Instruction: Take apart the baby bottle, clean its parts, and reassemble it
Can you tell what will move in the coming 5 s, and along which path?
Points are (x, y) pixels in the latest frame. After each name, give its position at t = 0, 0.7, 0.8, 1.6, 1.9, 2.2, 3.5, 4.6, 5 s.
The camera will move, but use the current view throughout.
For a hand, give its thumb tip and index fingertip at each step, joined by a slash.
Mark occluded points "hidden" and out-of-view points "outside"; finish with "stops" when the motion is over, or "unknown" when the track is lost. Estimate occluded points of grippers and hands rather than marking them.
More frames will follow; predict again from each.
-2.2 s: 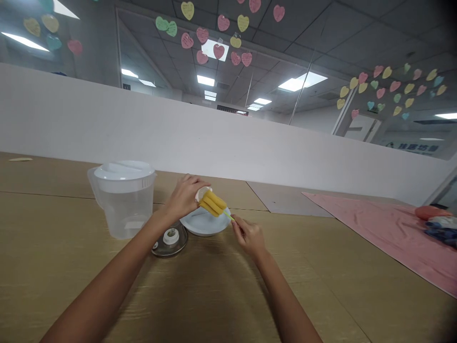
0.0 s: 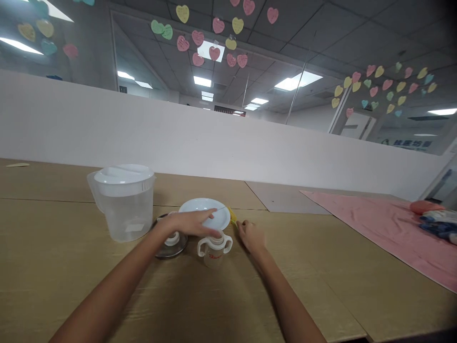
yellow sponge brush with green handle: (235, 221) hidden hidden (230, 232) stops
clear straw with disc and white weight: hidden hidden (160, 237) (196, 195) (196, 196) (197, 198) (201, 192) (208, 196) (210, 196)
thin wire straw brush: hidden (202, 214) (202, 214) (214, 174) (213, 175) (214, 175) (203, 189) (211, 187) (214, 186)
right hand: (238, 223)/(242, 229) (216, 213)/(213, 212) (216, 215)/(213, 213) (215, 177)/(215, 173) (213, 180)/(211, 177) (213, 180)/(211, 178) (210, 182)/(207, 184) (211, 182)/(203, 186) (233, 176)/(223, 175)

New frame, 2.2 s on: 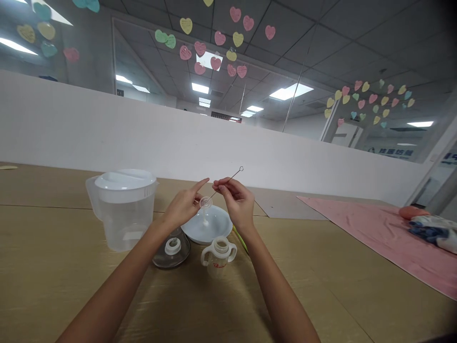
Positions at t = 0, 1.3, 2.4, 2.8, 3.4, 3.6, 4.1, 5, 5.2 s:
clear straw with disc and white weight: (205, 205) (209, 198) (216, 202) (216, 202) (208, 224) (207, 203) (227, 215) (227, 227) (224, 241)
thin wire straw brush: (226, 182) (215, 196) (225, 194) (230, 194) (222, 207) (219, 213) hidden hidden (206, 226)
left hand: (201, 202)/(210, 179) (214, 206)/(213, 181) (217, 204)/(218, 208) (215, 204)/(215, 207) (208, 228)/(205, 233) (211, 204)/(211, 209) (231, 219)/(231, 228) (219, 237)/(220, 238) (183, 233)/(185, 231)
right hand: (222, 187)/(219, 184) (219, 188)/(215, 190) (221, 189)/(212, 192) (245, 182)/(234, 182) (226, 194)/(224, 197) (227, 208)/(227, 212) (228, 191)/(219, 198) (225, 224)/(215, 206) (222, 233)/(211, 214)

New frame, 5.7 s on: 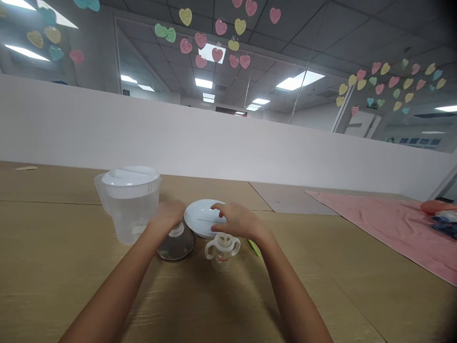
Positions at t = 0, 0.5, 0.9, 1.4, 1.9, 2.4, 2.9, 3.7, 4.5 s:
white screw collar ring: (176, 230) (216, 201) (219, 196) (224, 198) (228, 195) (223, 232) (219, 235) stops
clear silicone nipple: hidden hidden (216, 193) (220, 195) (223, 190) (222, 221) hidden hidden hidden
left hand: (177, 222)/(179, 223) (213, 196)/(214, 195) (215, 186)/(215, 192) (218, 190)/(218, 193) (213, 217)/(209, 197) (221, 251)/(212, 226) (216, 251)/(211, 229) (218, 251)/(213, 232) (185, 222)/(185, 212)
right hand: (213, 229)/(211, 210) (209, 208)/(207, 189) (206, 199)/(208, 180) (210, 198)/(212, 182) (220, 194)/(226, 198) (220, 231)/(217, 226) (213, 234)/(217, 229) (214, 225)/(210, 215) (205, 229)/(214, 225)

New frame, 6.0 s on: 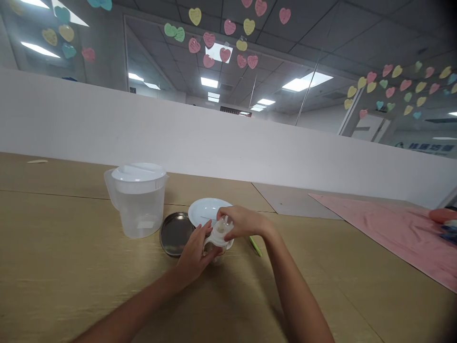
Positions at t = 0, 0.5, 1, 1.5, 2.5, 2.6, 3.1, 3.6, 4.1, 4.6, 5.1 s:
clear bottle cap: (223, 226) (221, 228) (222, 223) (220, 221) (218, 226) (218, 225) (221, 221) (224, 206) (218, 214) (215, 215) (213, 216)
left hand: (218, 248)/(211, 221) (219, 247)/(216, 228) (219, 247)/(216, 232) (220, 247)/(217, 234) (219, 247)/(217, 233) (219, 247)/(217, 234) (218, 247)/(217, 235) (219, 248)/(218, 232) stops
right hand: (228, 240)/(220, 222) (219, 239)/(217, 232) (209, 232)/(220, 228) (206, 230)/(217, 229) (208, 234)/(219, 233) (208, 232)/(219, 233) (208, 236)/(219, 229) (213, 208)/(221, 210) (212, 221)/(219, 219) (211, 219)/(227, 230) (209, 225)/(226, 234)

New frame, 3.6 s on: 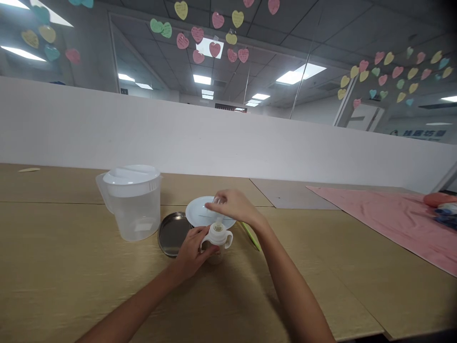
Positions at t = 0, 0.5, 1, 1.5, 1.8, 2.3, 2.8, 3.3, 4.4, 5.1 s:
white screw collar ring: (218, 232) (218, 232) (219, 234) (218, 234) (218, 233) (218, 232) (220, 212) (217, 201) stops
clear silicone nipple: (218, 225) (218, 225) (219, 227) (219, 227) (219, 226) (219, 225) (223, 203) (221, 196) (225, 202) (224, 201)
clear bottle cap: (218, 203) (215, 211) (212, 213) (209, 214) (207, 215) hidden hidden hidden hidden hidden
left hand: (216, 246)/(215, 229) (217, 246)/(215, 227) (217, 248)/(217, 228) (216, 247)/(216, 229) (218, 244)/(218, 229) (218, 245)/(217, 227) (216, 246)/(215, 227) (205, 235)/(208, 219) (203, 224)/(210, 219) (204, 224)/(208, 222)
right hand: (208, 205)/(216, 207) (209, 219)/(217, 216) (206, 217)/(224, 227) (204, 223)/(223, 231) (215, 240)/(215, 228) (213, 219)/(217, 218) (225, 204)/(220, 194) (219, 193)/(221, 193) (223, 194)/(226, 199) (222, 192)/(225, 197)

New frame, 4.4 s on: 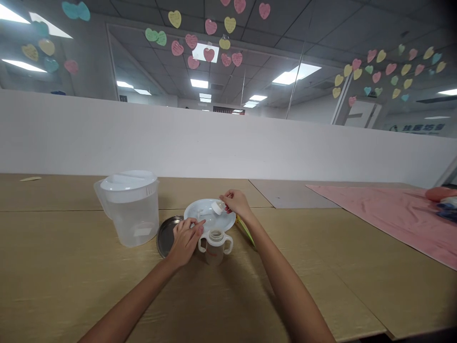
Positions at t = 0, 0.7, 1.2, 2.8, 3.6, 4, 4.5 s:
white screw collar ring: (218, 207) (216, 206) (209, 217) (212, 215) (199, 222) (185, 227) hidden
clear silicone nipple: (223, 204) (221, 203) (212, 211) (218, 210) (203, 216) (191, 218) (199, 223)
left hand: (200, 228)/(208, 222) (201, 227)/(206, 225) (204, 228)/(208, 220) (202, 231)/(210, 232) (202, 230)/(193, 210) (192, 230)/(186, 215) unknown
right hand: (220, 197)/(223, 201) (219, 195)/(222, 199) (208, 201)/(212, 205) (214, 201)/(218, 209) (198, 209)/(203, 215) (184, 217)/(196, 227) (192, 213)/(188, 222)

